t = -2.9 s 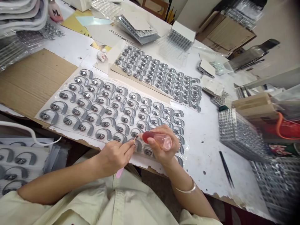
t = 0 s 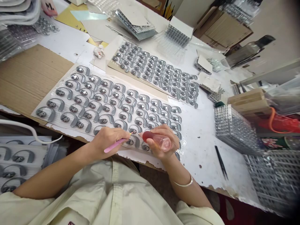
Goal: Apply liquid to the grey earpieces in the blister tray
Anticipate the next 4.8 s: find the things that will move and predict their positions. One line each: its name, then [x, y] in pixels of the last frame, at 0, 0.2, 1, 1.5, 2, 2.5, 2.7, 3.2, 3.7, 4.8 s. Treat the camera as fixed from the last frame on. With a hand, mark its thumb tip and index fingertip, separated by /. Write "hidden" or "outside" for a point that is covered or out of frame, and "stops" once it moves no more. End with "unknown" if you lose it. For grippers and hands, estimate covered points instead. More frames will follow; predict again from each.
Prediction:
clear squeeze bottle of red liquid: [156, 140] [155, 140] [153, 142] [156, 142] [153, 141] [156, 140] [192, 133] [170, 152] [149, 146] [152, 146]
pink applicator stick: [116, 144] [116, 142] [116, 137] [115, 137] [115, 137] [115, 137] [118, 139] [112, 171] stops
left hand: [124, 138]/[131, 139] [125, 137]/[131, 138] [126, 136]/[131, 135] [127, 136]/[132, 135] [127, 136]/[130, 135] [127, 137]/[130, 135] [127, 137]/[130, 136] [120, 157]/[128, 155] stops
right hand: [146, 138]/[154, 133] [146, 138]/[152, 133] [144, 140]/[150, 133] [148, 140]/[153, 134] [143, 140]/[150, 133] [150, 139]/[155, 133] [207, 130]/[194, 131] [165, 152]/[163, 142] [142, 143]/[146, 140] [144, 142]/[149, 141]

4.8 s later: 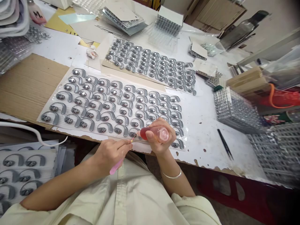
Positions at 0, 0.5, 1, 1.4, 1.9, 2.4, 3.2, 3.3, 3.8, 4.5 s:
clear squeeze bottle of red liquid: [154, 134] [154, 135] [158, 139] [159, 141] [158, 142] [159, 144] stops
pink applicator stick: [119, 162] [119, 162] [119, 162] [118, 161] [119, 161] [119, 160] [118, 152] [118, 152] [117, 150] [115, 140]
left hand: [124, 149]/[132, 146] [125, 148]/[132, 146] [125, 147]/[132, 146] [125, 147]/[132, 146] [126, 146]/[132, 146] [126, 146]/[133, 146] [127, 145]/[132, 145] [127, 145]/[132, 145] [127, 144]/[132, 143] [126, 139]/[130, 140]
right hand: [146, 131]/[151, 130] [147, 132]/[151, 131] [151, 136]/[156, 132] [154, 138]/[158, 134] [151, 139]/[156, 134] [152, 141]/[157, 138] [152, 143]/[158, 138] stops

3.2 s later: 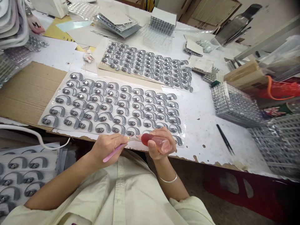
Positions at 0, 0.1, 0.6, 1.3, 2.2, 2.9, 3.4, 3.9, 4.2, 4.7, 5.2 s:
clear squeeze bottle of red liquid: [155, 142] [155, 142] [154, 142] [153, 142] [152, 143] [149, 143] [148, 144] [198, 133] [192, 129] [177, 134] [172, 136]
pink applicator stick: [115, 151] [115, 151] [114, 149] [113, 139] [113, 136] [113, 135] [113, 134] [110, 141] [132, 159] [137, 163] [138, 169]
left hand: [124, 144]/[129, 143] [124, 143]/[129, 143] [124, 143]/[129, 142] [123, 138]/[127, 138] [124, 137]/[126, 138] [124, 136]/[126, 138] [124, 136]/[126, 137] [125, 139]/[126, 138] [140, 149]/[146, 149] [140, 150]/[149, 149] [142, 152]/[147, 150]
right hand: [148, 140]/[153, 135] [147, 140]/[153, 135] [146, 140]/[152, 135] [146, 140]/[151, 136] [146, 143]/[150, 137] [142, 143]/[147, 136] [141, 143]/[146, 136] [219, 132]/[195, 126] [195, 128]/[190, 123] [182, 131]/[175, 128] [167, 134]/[169, 131]

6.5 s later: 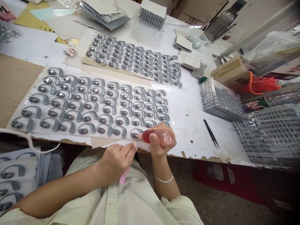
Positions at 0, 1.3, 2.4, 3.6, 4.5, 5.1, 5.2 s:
clear squeeze bottle of red liquid: [156, 137] [162, 141] [160, 143] [164, 157] [161, 154] stops
pink applicator stick: [126, 171] [124, 171] [124, 167] [119, 152] [118, 151] [116, 143] [116, 141]
left hand: [130, 152]/[135, 149] [129, 151]/[135, 148] [129, 149]/[134, 149] [128, 145]/[132, 146] [129, 144]/[132, 146] [129, 141]/[130, 142] [129, 140]/[130, 140]
right hand: [150, 133]/[154, 131] [158, 137]/[161, 134] [153, 139]/[158, 136] [162, 157]/[166, 151] [157, 153]/[163, 149] stops

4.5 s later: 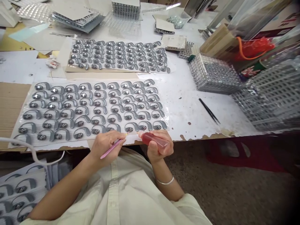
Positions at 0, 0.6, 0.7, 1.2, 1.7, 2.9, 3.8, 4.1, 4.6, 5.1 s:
clear squeeze bottle of red liquid: [154, 141] [154, 141] [154, 141] [153, 139] [151, 139] [175, 134] [145, 108] [141, 108] stops
pink applicator stick: [112, 148] [110, 140] [110, 138] [110, 132] [110, 131] [112, 131] [123, 144] stops
left hand: [123, 139]/[125, 140] [123, 136]/[124, 137] [123, 134]/[124, 135] [122, 132]/[123, 132] [122, 132]/[123, 132] [123, 132]/[124, 133] [125, 131]/[129, 126] stops
right hand: [150, 141]/[155, 136] [151, 140]/[155, 136] [150, 141]/[155, 136] [151, 137]/[153, 133] [148, 140]/[152, 134] [184, 132]/[172, 129] [138, 107]/[141, 103] [133, 109]/[136, 105] stops

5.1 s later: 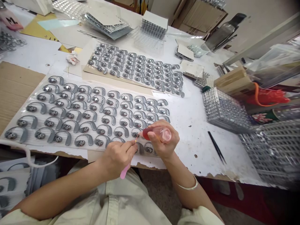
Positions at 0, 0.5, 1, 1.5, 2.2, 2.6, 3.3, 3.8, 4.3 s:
clear squeeze bottle of red liquid: [156, 134] [157, 133] [161, 135] [163, 147] [160, 146] [159, 147] [159, 152] stops
pink applicator stick: [127, 166] [126, 167] [127, 165] [125, 163] [125, 163] [125, 163] [125, 162] [125, 158] [124, 155]
right hand: [147, 132]/[152, 128] [148, 131]/[153, 128] [155, 132]/[160, 129] [157, 145]/[164, 140] [153, 143]/[160, 139] [151, 144]/[158, 140] [149, 147]/[159, 143] stops

